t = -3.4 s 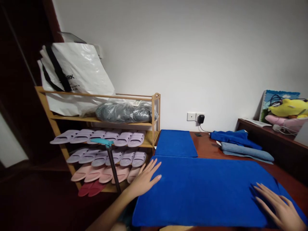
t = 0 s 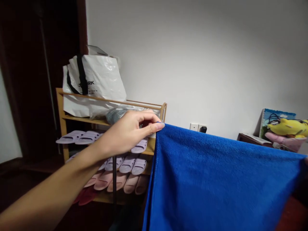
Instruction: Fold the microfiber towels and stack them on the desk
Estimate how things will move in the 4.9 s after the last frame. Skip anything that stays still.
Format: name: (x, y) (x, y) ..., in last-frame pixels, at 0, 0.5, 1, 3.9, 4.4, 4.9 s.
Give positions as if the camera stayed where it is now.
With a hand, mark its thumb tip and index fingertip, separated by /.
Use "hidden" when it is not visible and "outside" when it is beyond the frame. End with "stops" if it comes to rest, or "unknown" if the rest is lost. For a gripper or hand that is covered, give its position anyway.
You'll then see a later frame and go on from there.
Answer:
royal blue microfiber towel: (221, 186) (190, 196) (183, 181) (207, 194) (189, 183) (183, 179)
left hand: (165, 125)/(160, 133) (163, 150)/(161, 155) (161, 154)/(160, 156) (152, 128)/(149, 140) (167, 136)/(166, 142) (173, 150)/(172, 145)

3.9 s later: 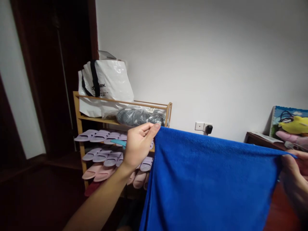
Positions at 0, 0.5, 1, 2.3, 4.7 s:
royal blue microfiber towel: (214, 186) (196, 179) (189, 176) (194, 178) (194, 186)
left hand: (161, 124)/(158, 136) (173, 134)/(173, 140) (179, 147)/(178, 143) (175, 147)/(173, 147) (177, 184)/(175, 189)
right hand: (281, 157)/(283, 154) (218, 143)/(218, 146) (199, 154)/(201, 150) (213, 156)/(214, 157) (227, 208)/(219, 193)

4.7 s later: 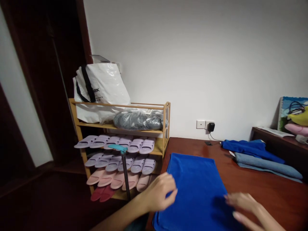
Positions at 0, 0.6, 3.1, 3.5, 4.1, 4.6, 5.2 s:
royal blue microfiber towel: (195, 191) (192, 187) (189, 152) (185, 150) stops
gray-blue microfiber towel: (267, 166) (267, 166) (267, 166) (267, 166) (261, 164) (261, 178) (216, 193)
left hand: (176, 190)/(174, 196) (187, 165)/(184, 157) (190, 159)/(191, 153) (189, 165)/(189, 156) (184, 167)/(185, 160) (188, 169)/(190, 164) (195, 164)/(197, 157)
right hand: (234, 214)/(223, 197) (202, 172)/(202, 163) unknown

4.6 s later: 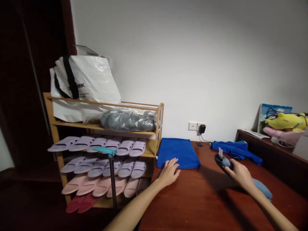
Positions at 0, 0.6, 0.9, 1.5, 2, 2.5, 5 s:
gray-blue microfiber towel: (245, 178) (208, 195) (207, 198) (205, 194) (204, 191) (209, 201) (220, 210)
left hand: (181, 172)/(183, 168) (189, 168)/(191, 161) (173, 164)/(173, 153) (196, 230)/(193, 217) outside/(204, 207) outside/(191, 218) (173, 219)/(178, 199)
right hand: (225, 167)/(229, 168) (200, 165)/(200, 171) (200, 162)/(200, 162) (221, 198)/(212, 177) (205, 211)/(199, 195) (247, 210)/(242, 193) (270, 194)/(272, 189)

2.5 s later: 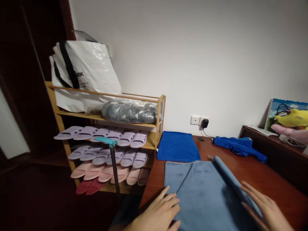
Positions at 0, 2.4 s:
gray-blue microfiber towel: (207, 196) (218, 204)
left hand: (180, 225)/(188, 210) (170, 210)/(176, 191)
right hand: (246, 207)/(242, 190) (272, 193)/(275, 188)

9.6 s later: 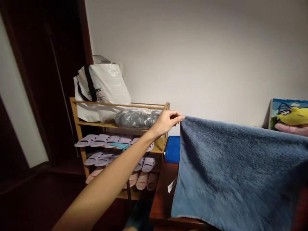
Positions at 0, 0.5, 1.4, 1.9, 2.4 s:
gray-blue microfiber towel: (236, 176) (226, 163) (190, 170) (188, 181) (193, 203)
left hand: (185, 118)/(183, 123) (170, 112)/(168, 117) (167, 147)/(168, 147) (178, 158)/(178, 153) (181, 183)/(181, 171)

